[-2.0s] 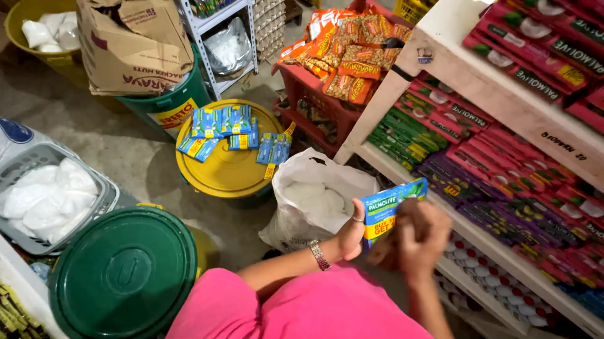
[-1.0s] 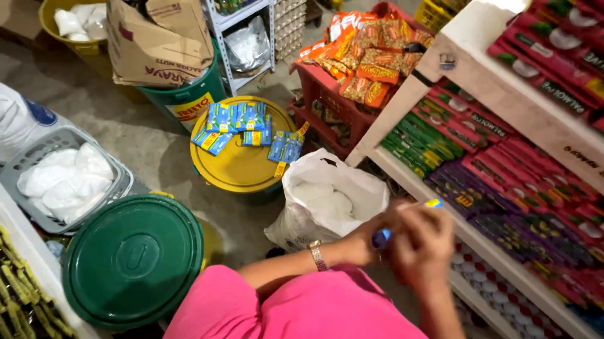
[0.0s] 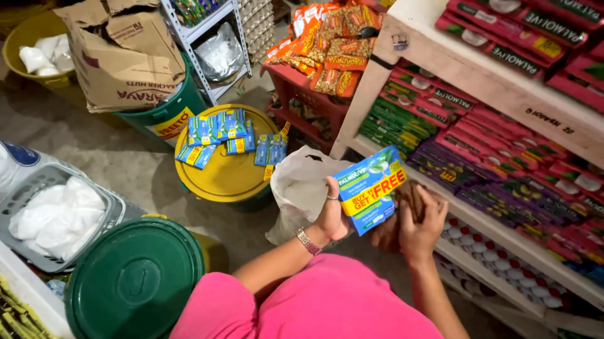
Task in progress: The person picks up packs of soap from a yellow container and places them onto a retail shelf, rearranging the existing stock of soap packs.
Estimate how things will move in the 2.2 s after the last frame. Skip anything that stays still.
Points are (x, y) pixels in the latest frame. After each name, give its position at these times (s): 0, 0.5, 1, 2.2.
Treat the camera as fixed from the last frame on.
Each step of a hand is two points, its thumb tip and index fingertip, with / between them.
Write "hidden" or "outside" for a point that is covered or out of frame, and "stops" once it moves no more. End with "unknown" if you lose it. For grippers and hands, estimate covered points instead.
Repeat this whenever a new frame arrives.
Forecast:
blue Palmolive soap pack: (371, 190) (383, 210) (378, 214) (383, 202)
brown wiping cloth: (398, 215) (405, 213) (403, 201) (413, 219)
left hand: (327, 176)/(371, 174) (356, 202)/(388, 198) (353, 204)/(388, 200) (347, 188)/(379, 187)
right hand: (402, 204)/(416, 190) (420, 194)/(434, 184) (410, 182)/(422, 169) (421, 209)/(437, 195)

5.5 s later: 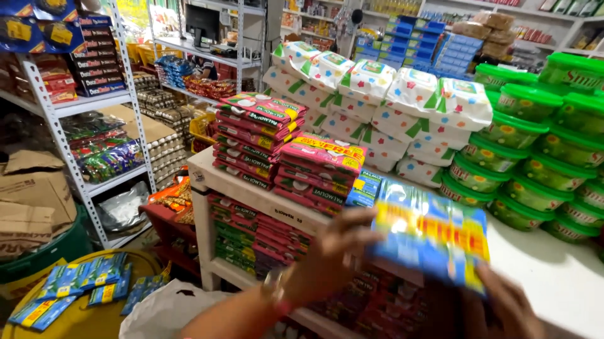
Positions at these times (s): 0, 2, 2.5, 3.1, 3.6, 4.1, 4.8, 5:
blue Palmolive soap pack: (117, 259) (117, 259) (113, 279) (125, 294) (186, 328) outside (227, 326) (211, 313)
brown wiping cloth: (448, 311) hidden hidden (191, 310) (160, 293) (166, 319) (131, 310) (127, 311)
left hand: (374, 255)/(382, 235) (109, 288)/(99, 291) (107, 269)/(105, 280) (73, 285)/(98, 275) (122, 296)/(176, 299) (143, 305)/(186, 317) (148, 305)/(189, 309) (128, 286)/(179, 293)

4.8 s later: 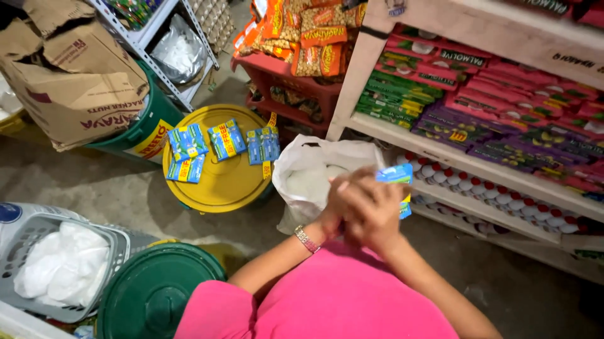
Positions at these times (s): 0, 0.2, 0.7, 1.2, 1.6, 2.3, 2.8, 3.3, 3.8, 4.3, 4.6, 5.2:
blue Palmolive soap pack: (392, 184) (372, 176) (362, 187) (369, 173) (355, 170) (396, 172) (383, 177) (375, 183) (363, 180) (391, 179) (359, 191) (383, 176)
brown wiping cloth: (351, 202) (346, 204) (358, 217) (344, 208) (359, 218) (378, 229) (368, 218) (366, 222) (364, 216) (356, 212) (378, 202) (355, 211)
left hand: (342, 188)/(371, 181) (315, 174)/(366, 171) (316, 170)/(361, 175) (316, 166)/(367, 177) (306, 157)/(352, 153) (373, 244)/(381, 175) (341, 204)/(369, 184) (330, 180)/(371, 179) (310, 172)/(361, 170) (338, 187)/(370, 187) (319, 184)/(362, 176) (338, 192)/(361, 181)
right hand: (351, 206)/(347, 186) (349, 203)/(346, 188) (354, 223)/(348, 204) (348, 210)/(345, 189) (370, 210)/(371, 187) (385, 232)/(373, 207) (376, 215)/(385, 198) (373, 224)/(370, 201) (367, 215)/(369, 198) (366, 209)/(368, 186) (384, 196)/(388, 184) (363, 213)/(361, 190)

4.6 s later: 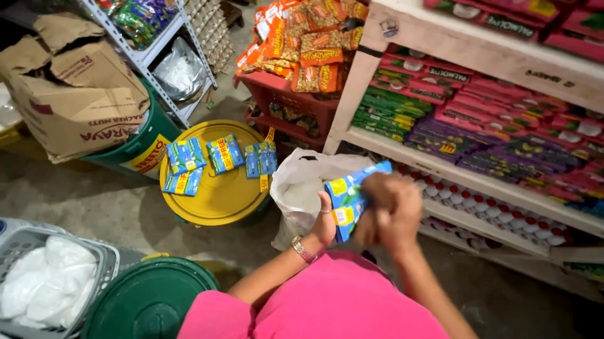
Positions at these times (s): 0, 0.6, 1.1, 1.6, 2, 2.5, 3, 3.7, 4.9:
blue Palmolive soap pack: (355, 196) (377, 183) (348, 189) (343, 186) (364, 182) (339, 181) (348, 194) (348, 202) (376, 183)
brown wiping cloth: (373, 205) (351, 214) (360, 217) (411, 207) (406, 229) (364, 251) (362, 199) (369, 198) (346, 218)
left hand: (317, 190)/(357, 183) (335, 198)/(356, 189) (308, 192)/(352, 179) (300, 187)/(338, 171) (318, 181)/(342, 171) (317, 175)/(335, 167) (314, 191)/(357, 187) (314, 196)/(355, 182) (324, 191)/(364, 183)
right hand: (379, 201)/(382, 188) (359, 216)/(357, 193) (369, 215)/(373, 197) (413, 189)/(412, 184) (400, 209)/(405, 197) (366, 244)/(353, 217) (368, 196)/(371, 179) (375, 197)/(375, 175) (358, 212)/(354, 194)

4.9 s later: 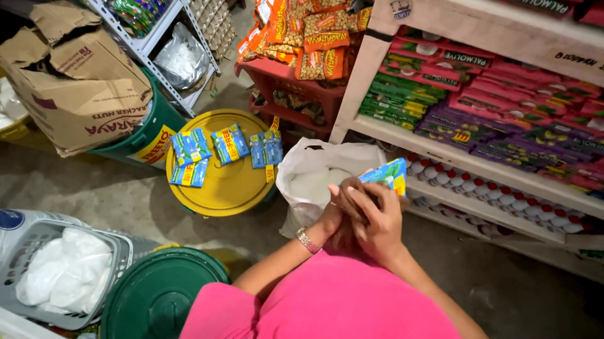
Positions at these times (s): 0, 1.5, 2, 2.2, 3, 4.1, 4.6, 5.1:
blue Palmolive soap pack: (382, 178) (349, 180) (362, 186) (359, 174) (355, 204) (469, 165) outside outside
brown wiping cloth: (351, 215) (381, 194) (394, 189) (360, 222) (369, 194) (465, 206) outside outside
left hand: (328, 186)/(370, 177) (304, 173)/(351, 165) (319, 172)/(367, 172) (306, 164)/(355, 161) (342, 184)/(377, 189) (453, 190)/(452, 154) (560, 162)/(550, 114) outside
right hand: (363, 208)/(359, 190) (389, 190)/(389, 171) (400, 186)/(400, 169) (365, 213)/(365, 201) (378, 187)/(379, 168) (452, 204)/(472, 189) unknown

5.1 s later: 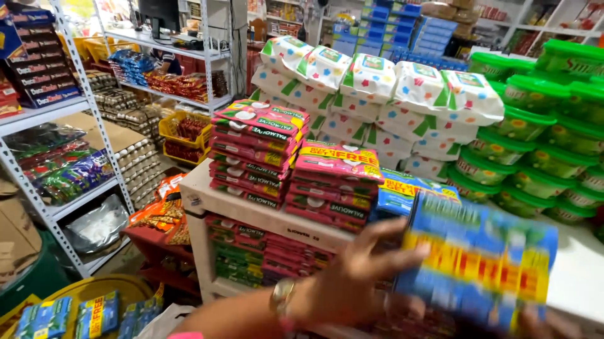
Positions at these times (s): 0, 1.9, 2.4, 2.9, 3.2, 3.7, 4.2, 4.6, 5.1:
blue Palmolive soap pack: (97, 315) (97, 315) (97, 315) (98, 320) (119, 332) (197, 329) outside outside outside
brown wiping cloth: (500, 330) hidden hidden outside outside outside outside outside outside
left hand: (418, 315)/(416, 251) outside (94, 313)/(101, 312) (92, 324)/(88, 323) (84, 334)/(117, 322) (146, 330)/(195, 329) (166, 332)/outside (159, 327)/(211, 335) outside

